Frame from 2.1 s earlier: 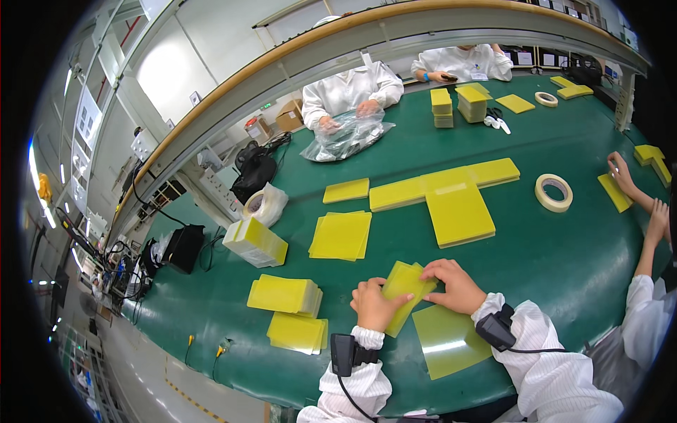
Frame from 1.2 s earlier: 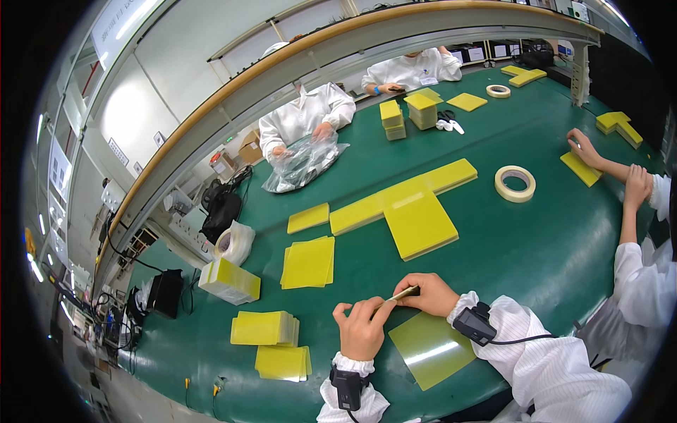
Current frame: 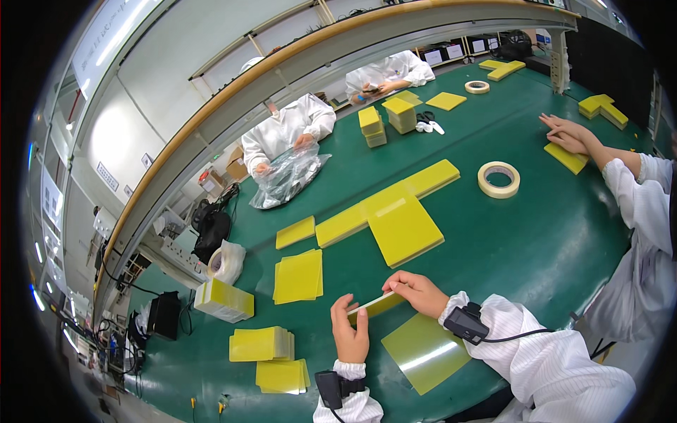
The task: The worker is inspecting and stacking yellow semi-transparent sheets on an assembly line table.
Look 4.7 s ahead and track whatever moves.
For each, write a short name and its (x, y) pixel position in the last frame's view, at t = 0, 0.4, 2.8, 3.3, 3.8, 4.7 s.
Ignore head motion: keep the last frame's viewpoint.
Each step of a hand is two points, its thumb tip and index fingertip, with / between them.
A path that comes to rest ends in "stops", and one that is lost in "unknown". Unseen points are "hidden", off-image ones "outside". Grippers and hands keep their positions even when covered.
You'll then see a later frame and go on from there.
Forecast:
small stack of narrow yellow sheets: (376, 306) (373, 303) hidden (363, 272) (353, 291) (336, 302)
left hand: (361, 310)/(350, 297) (345, 308)/(339, 297) unknown

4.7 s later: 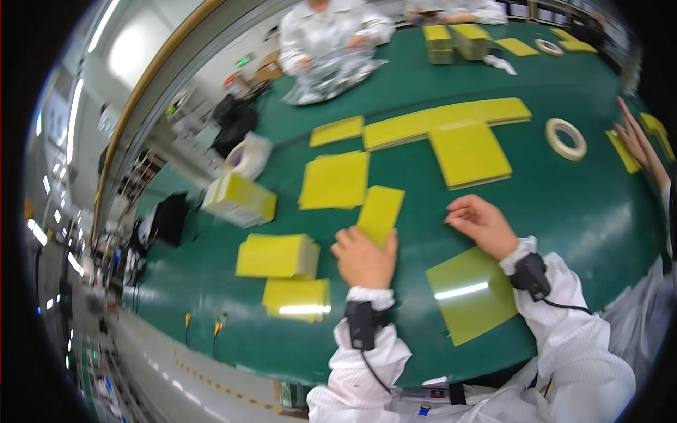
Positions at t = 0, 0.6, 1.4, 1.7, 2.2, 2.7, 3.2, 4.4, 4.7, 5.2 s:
left hand: (391, 234)/(357, 236) (399, 235)/(379, 209) (414, 246)/(408, 219) (421, 251)/(414, 221) (424, 251)/(415, 222) (424, 253)/(415, 222) (426, 254)/(417, 227) (425, 254)/(416, 227) (423, 247)/(416, 221) (424, 240)/(415, 215)
right hand: (454, 221)/(451, 210) (443, 223)/(440, 214) (439, 224)/(436, 219) (439, 226)/(437, 221) (440, 226)/(437, 221) (440, 226)/(437, 219) (443, 228)/(440, 221) (442, 227)/(439, 221) (444, 225)/(439, 218) (445, 218)/(439, 211)

